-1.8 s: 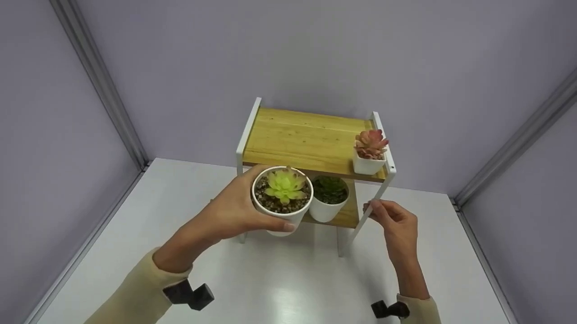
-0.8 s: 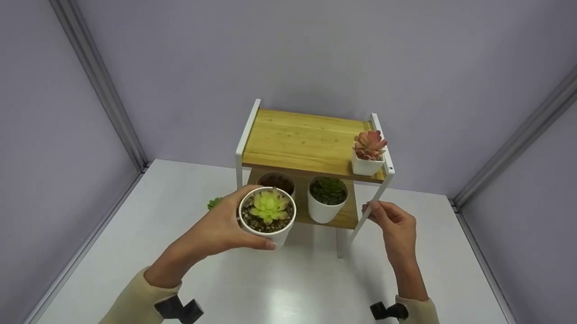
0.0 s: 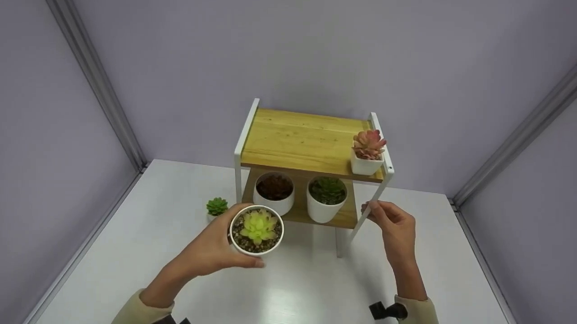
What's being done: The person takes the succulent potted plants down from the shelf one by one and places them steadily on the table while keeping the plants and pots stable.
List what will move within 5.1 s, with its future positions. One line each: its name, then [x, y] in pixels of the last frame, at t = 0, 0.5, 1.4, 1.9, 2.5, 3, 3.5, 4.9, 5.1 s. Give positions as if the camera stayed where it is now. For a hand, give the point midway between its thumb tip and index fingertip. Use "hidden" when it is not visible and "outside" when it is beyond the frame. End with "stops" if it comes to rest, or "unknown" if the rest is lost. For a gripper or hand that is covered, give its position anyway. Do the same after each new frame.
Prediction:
light green succulent in round white pot: [257, 230] [249, 235] [231, 236] [224, 238] [215, 235] [209, 234] [207, 235] stops
left hand: [265, 231] [256, 235] [238, 234] [231, 235] [221, 233] [214, 232] [211, 231] stops

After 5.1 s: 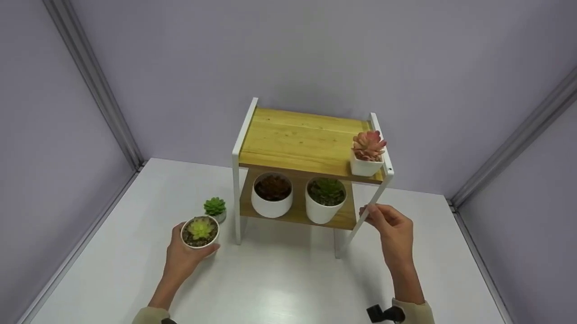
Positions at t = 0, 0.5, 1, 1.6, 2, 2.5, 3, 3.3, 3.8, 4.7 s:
light green succulent in round white pot: [201, 234] [198, 233] [197, 234] [195, 238] [194, 239] [185, 239] stops
left hand: [205, 230] [202, 231] [202, 231] [201, 231] [198, 231] [196, 234] [193, 237] [197, 237] [200, 231] [210, 220]

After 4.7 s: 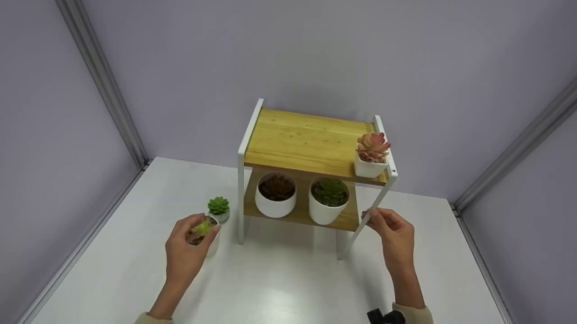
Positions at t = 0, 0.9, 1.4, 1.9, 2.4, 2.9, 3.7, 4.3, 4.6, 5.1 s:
left hand: [214, 219] [231, 206] [237, 199] [243, 195] [243, 193] [246, 190] stops
right hand: [369, 209] [369, 209] [378, 206] [386, 204] [386, 199] [386, 187] [377, 167] [372, 164] [370, 159] [367, 154]

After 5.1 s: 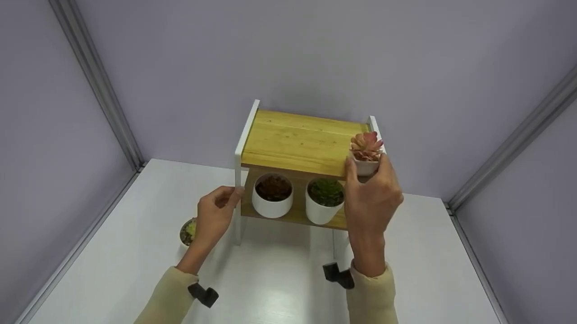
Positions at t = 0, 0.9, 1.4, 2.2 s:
pink succulent in square white pot: [366, 156] [362, 153] [360, 153] [354, 154]

